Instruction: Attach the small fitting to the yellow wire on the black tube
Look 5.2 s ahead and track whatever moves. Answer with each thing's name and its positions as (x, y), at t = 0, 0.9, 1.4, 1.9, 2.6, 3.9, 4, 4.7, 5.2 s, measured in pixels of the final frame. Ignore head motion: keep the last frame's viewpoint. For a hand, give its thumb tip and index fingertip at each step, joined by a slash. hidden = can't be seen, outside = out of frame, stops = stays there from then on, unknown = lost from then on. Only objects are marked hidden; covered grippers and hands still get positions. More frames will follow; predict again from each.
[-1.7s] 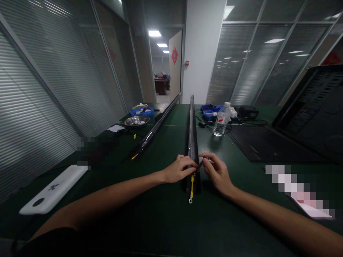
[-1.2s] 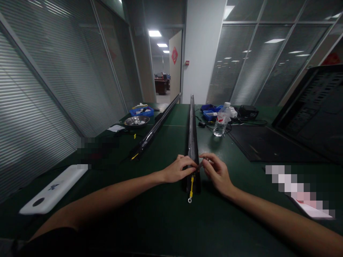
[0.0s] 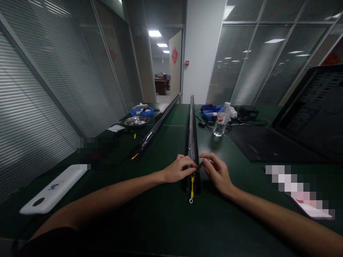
right hand: (203, 161)/(199, 159) (203, 163)/(199, 159) (203, 163)/(199, 160) (203, 163)/(198, 160) (200, 164)/(196, 157) (198, 165)/(193, 164) (198, 165)/(193, 164) (199, 164)/(197, 170) (199, 163)/(197, 172)

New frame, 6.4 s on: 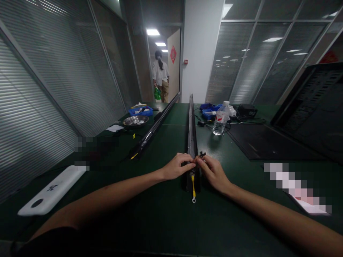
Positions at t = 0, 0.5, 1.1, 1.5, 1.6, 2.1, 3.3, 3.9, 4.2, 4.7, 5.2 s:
left hand: (196, 166)/(196, 168) (196, 167)/(196, 168) (196, 169)/(195, 169) (196, 171)/(195, 171) (195, 171)/(195, 171) (196, 171)/(195, 171) (191, 168)/(195, 170) (190, 169)/(194, 171) (191, 169)/(194, 172) (193, 169)/(194, 172) (194, 169)/(194, 171)

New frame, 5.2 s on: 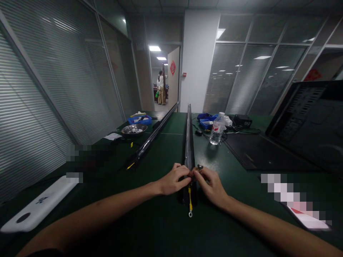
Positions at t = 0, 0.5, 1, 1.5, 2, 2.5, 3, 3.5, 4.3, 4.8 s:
right hand: (195, 173)/(193, 179) (193, 174)/(193, 180) (195, 174)/(192, 181) (195, 173)/(194, 180) (193, 176)/(191, 180) stops

